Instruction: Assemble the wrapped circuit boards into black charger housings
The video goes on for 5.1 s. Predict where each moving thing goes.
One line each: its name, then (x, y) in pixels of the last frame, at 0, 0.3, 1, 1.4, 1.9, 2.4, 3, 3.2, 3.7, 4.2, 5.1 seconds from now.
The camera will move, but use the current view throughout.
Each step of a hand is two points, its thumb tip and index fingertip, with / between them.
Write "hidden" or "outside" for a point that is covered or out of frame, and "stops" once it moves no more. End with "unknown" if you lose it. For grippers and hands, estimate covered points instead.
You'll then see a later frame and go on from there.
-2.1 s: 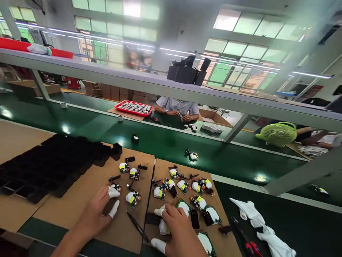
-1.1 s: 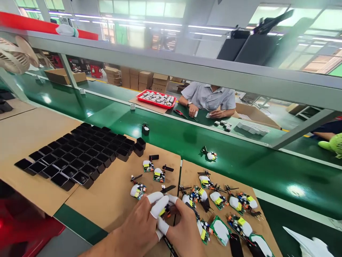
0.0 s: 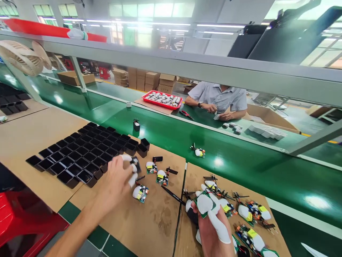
white-wrapped circuit board with black cap: (205, 203) (198, 222) outside outside outside outside outside outside outside outside outside
black charger housing: (135, 166) (163, 235) outside outside outside outside outside outside outside outside outside
left hand: (132, 174)/(135, 175) (155, 252)/(160, 238) outside/(175, 227) outside/(177, 233) outside/(175, 232) outside/(176, 233) outside/(172, 234) outside/(176, 237) outside/(176, 237) outside/(175, 237) outside/(174, 241)
right hand: (208, 203)/(201, 194) (199, 230)/(199, 210) outside/(186, 248) outside/(185, 246) outside/(181, 244) outside/(182, 245) outside outside/(188, 255) outside/(181, 253) outside/(178, 251) outside

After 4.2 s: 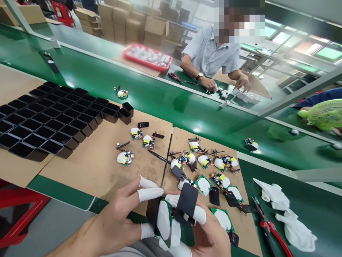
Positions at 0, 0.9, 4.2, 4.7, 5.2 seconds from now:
white-wrapped circuit board with black cap: (165, 221) (178, 230) hidden hidden hidden
black charger housing: (153, 214) (158, 216) hidden hidden (173, 212)
right hand: (161, 233)/(168, 205) (171, 239)/(180, 209) unknown

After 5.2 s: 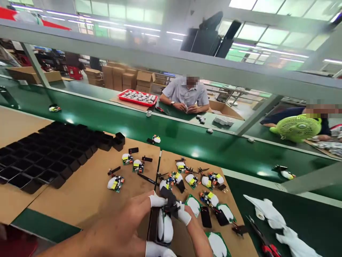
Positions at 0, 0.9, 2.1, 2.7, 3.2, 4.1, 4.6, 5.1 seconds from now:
white-wrapped circuit board with black cap: hidden hidden (159, 196) (146, 227) (140, 239) (136, 238) (137, 236) (141, 230)
black charger housing: (157, 226) (156, 192) (152, 194) (143, 229) (136, 238) (132, 237) (134, 234) (135, 230)
left hand: (163, 253)/(164, 204) (158, 201)/(159, 177) (158, 208)/(159, 177) (137, 243)/(134, 208) (132, 250)/(136, 214) (135, 245)/(132, 215) (134, 243)/(134, 213) (128, 239)/(132, 212)

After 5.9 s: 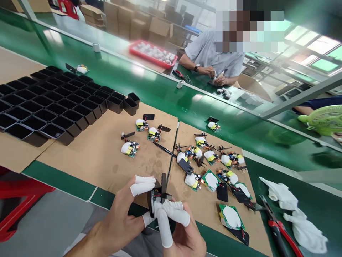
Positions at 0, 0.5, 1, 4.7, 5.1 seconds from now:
black charger housing: (153, 203) (153, 201) (164, 204) (174, 150) (173, 157)
black tweezers: (164, 149) (164, 149) (164, 149) (220, 160) (210, 163)
left hand: (148, 209)/(151, 187) (149, 204)/(148, 184) (157, 219)/(148, 192) (178, 156)/(158, 149) (175, 166)/(157, 158)
right hand: (159, 209)/(160, 207) (163, 213)/(161, 199) (175, 201)/(170, 194) (206, 161)/(198, 153) unknown

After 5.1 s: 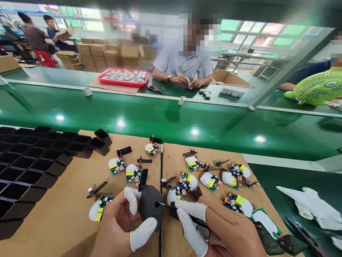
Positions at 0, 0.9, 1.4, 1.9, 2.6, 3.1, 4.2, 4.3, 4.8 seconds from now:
black charger housing: (151, 207) (148, 202) (144, 200) (142, 200) (145, 205) (128, 194) outside outside outside
black tweezers: (192, 216) (177, 220) (169, 215) (169, 214) (186, 208) (157, 220) (148, 217) stops
left hand: (155, 223)/(131, 216) (147, 208)/(128, 230) (146, 209)/(123, 236) (146, 214)/(118, 229) (144, 217)/(119, 212) (132, 207)/(105, 221) outside outside outside

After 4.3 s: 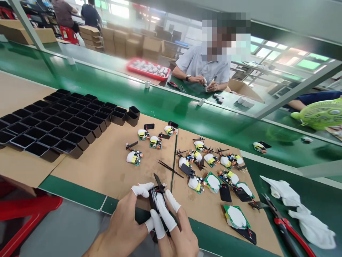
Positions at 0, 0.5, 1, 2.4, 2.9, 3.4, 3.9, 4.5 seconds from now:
white-wrapped circuit board with black cap: (159, 200) (158, 203) (159, 198) (156, 203) (156, 208) hidden hidden hidden
black charger housing: (155, 201) (156, 203) (153, 200) (154, 204) (153, 207) (152, 196) (157, 192) (153, 196)
left hand: (149, 210)/(148, 196) (147, 212)/(150, 196) (148, 209)/(144, 200) (146, 211)/(150, 190) (144, 217)/(148, 191) (146, 201)/(146, 185) (147, 204)/(151, 184) (147, 207)/(156, 195)
right hand: (161, 218)/(157, 202) (154, 212)/(162, 188) (161, 213)/(164, 200) (164, 213)/(168, 192) (163, 204)/(161, 203) (157, 204)/(150, 197) (163, 207)/(153, 194) (164, 211)/(155, 204)

